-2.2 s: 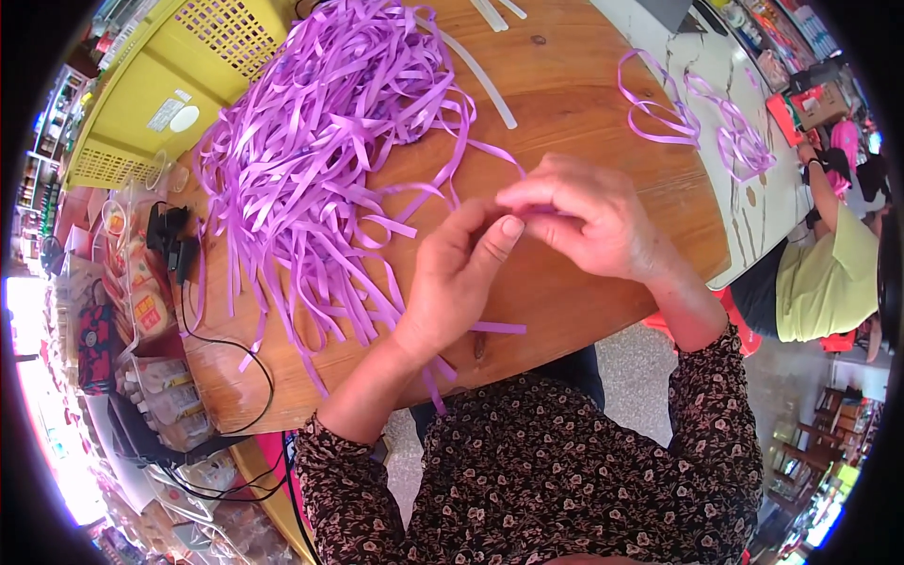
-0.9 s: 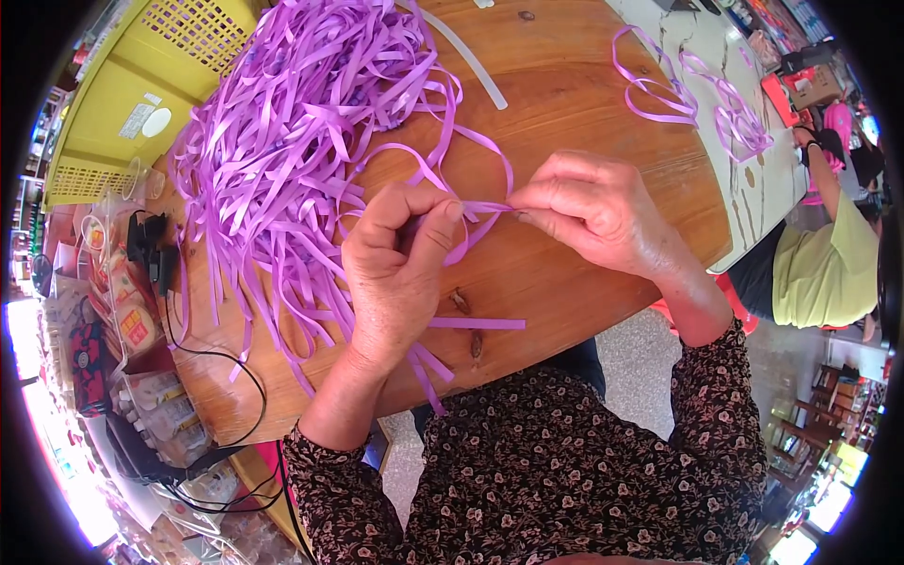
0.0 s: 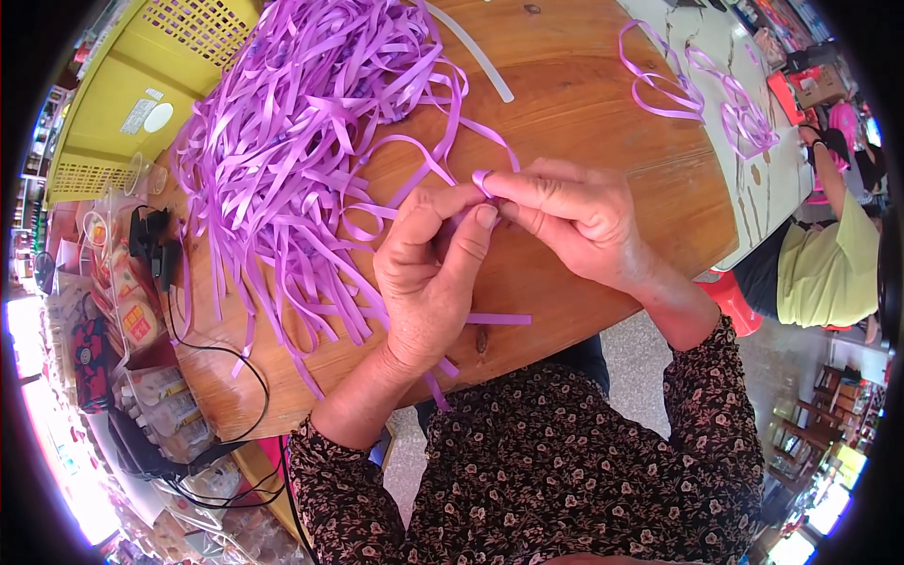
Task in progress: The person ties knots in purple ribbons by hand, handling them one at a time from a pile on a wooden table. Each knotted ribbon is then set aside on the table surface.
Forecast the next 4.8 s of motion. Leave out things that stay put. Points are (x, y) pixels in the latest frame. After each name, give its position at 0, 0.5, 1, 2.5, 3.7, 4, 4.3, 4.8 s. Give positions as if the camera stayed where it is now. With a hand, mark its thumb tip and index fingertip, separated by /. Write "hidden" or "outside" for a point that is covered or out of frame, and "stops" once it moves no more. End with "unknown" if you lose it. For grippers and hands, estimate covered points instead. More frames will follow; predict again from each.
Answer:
purple ribbon: (480, 198) (476, 215) (471, 224) (468, 217) (470, 217) (470, 221) (475, 223) (482, 215)
left hand: (482, 213)/(483, 197) (463, 207)/(471, 201) (459, 210)/(468, 204) (444, 208)/(450, 197) (447, 218)/(456, 202) (455, 222)/(458, 205) (466, 225)/(466, 207) (476, 226)/(472, 211)
right hand: (508, 213)/(484, 180) (494, 214)/(482, 185) (504, 216)/(476, 194) (485, 196)/(473, 197) (483, 205)/(476, 186) (483, 214)/(470, 194) (492, 219)/(483, 202) (517, 191)/(513, 186)

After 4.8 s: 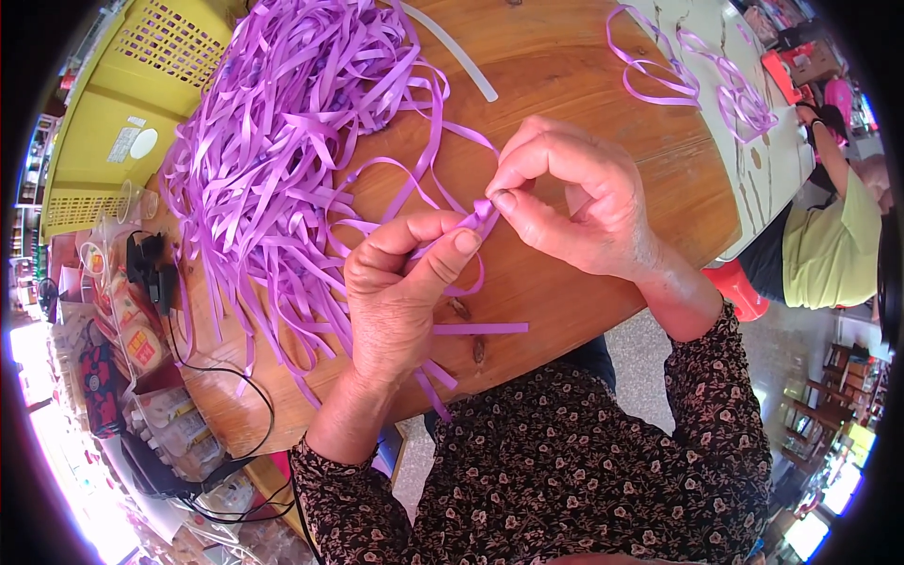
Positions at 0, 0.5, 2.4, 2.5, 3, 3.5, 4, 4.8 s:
purple ribbon: (473, 226) (471, 227) (449, 195) (429, 192) (375, 248) (417, 148) (459, 155) (476, 162)
left hand: (467, 238)/(462, 221) (458, 246)/(455, 237) (440, 218)/(443, 207) (435, 215)/(440, 207) (201, 206)/(218, 181) (208, 208)/(216, 187) (452, 189)/(450, 161) (467, 186)/(458, 129)
right hand: (508, 198)/(504, 194) (507, 192)/(506, 188) (609, 103)/(592, 52) (618, 75)/(598, 24) (411, 302)/(361, 254) (532, 136)/(507, 118) (516, 145)/(499, 114) (520, 161)/(491, 121)

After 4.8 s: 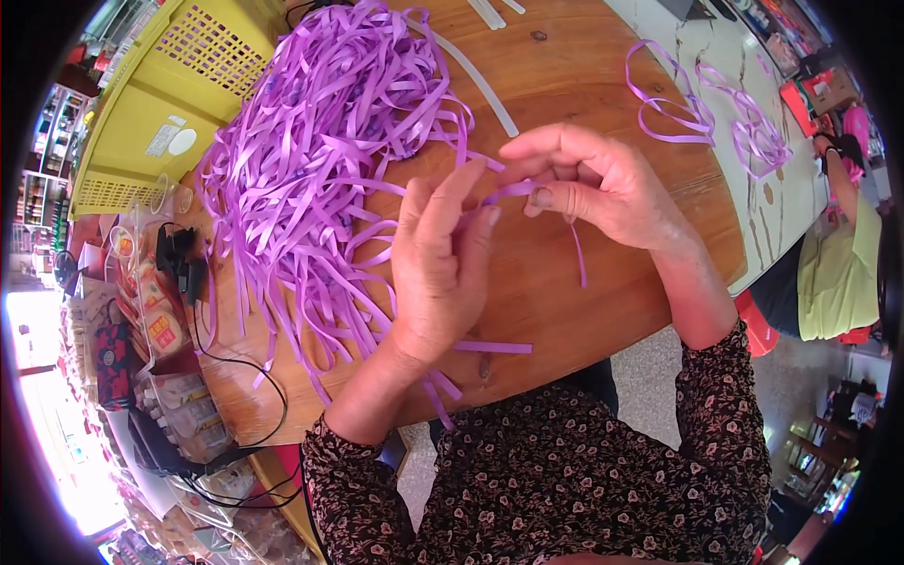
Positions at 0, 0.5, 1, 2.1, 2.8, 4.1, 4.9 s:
purple ribbon: (497, 195) (482, 189) (508, 195) (494, 198) (490, 211) (462, 207) (502, 207)
left hand: (488, 216)/(482, 164) (461, 210)/(458, 196) (497, 225)/(489, 186) (481, 224)/(480, 204) (494, 227)/(488, 213) (454, 213)/(464, 203) (480, 219)/(488, 205)
right hand: (535, 197)/(512, 159) (554, 164)/(542, 153) (538, 188)/(528, 172) (522, 222)/(496, 197) (510, 215)/(502, 202) (518, 211)/(507, 174) (543, 183)/(536, 170)

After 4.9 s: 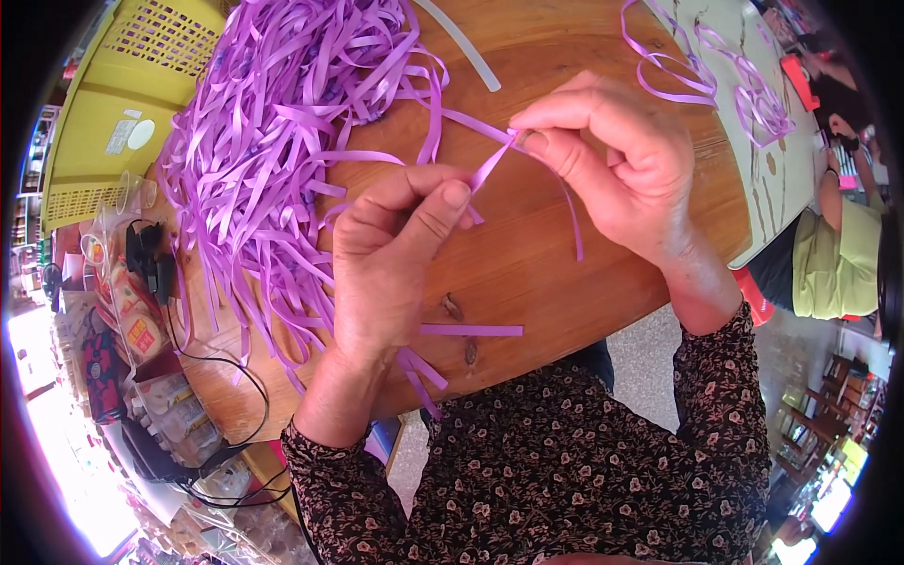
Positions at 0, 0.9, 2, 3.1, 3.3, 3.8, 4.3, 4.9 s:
purple ribbon: (480, 174) (460, 163) (447, 171) (460, 193) (463, 191) (468, 194) (463, 192) (467, 186)
left hand: (454, 189)/(463, 171) (434, 184)/(438, 174) (453, 193)/(451, 178) (461, 197)/(459, 188) (468, 199)/(466, 189) (464, 212)/(461, 195) (456, 209)/(453, 190) (467, 209)/(468, 181)
right hand: (529, 144)/(521, 127) (516, 147)/(485, 119) (488, 180)/(453, 158) (490, 207)/(484, 171) (492, 192)/(488, 180) (485, 181)/(475, 182) (498, 197)/(485, 178) (502, 188)/(496, 175)

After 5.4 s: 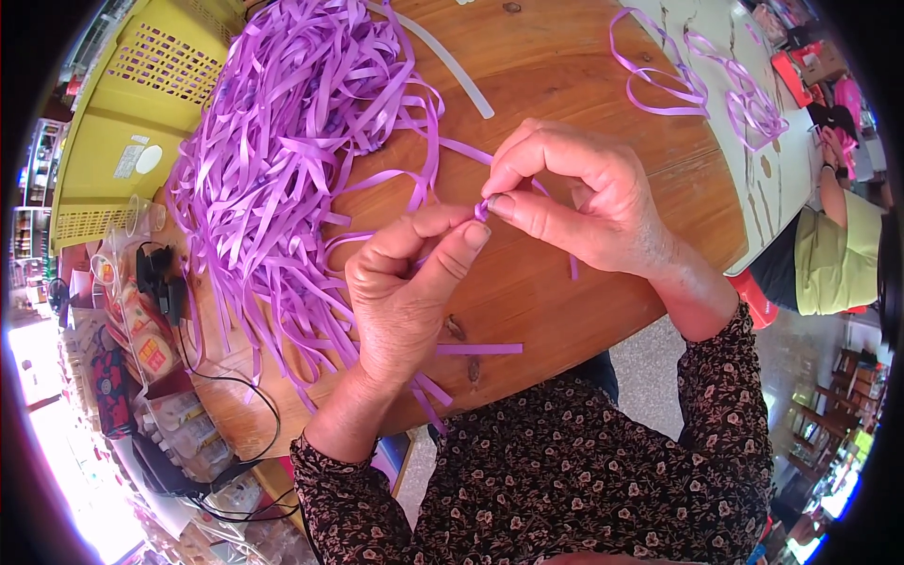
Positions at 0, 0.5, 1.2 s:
left hand: (472, 238)/(470, 212) (476, 245)/(483, 216) (466, 233)/(471, 233)
right hand: (505, 207)/(502, 197) (494, 239)/(459, 203) (514, 207)/(501, 202)

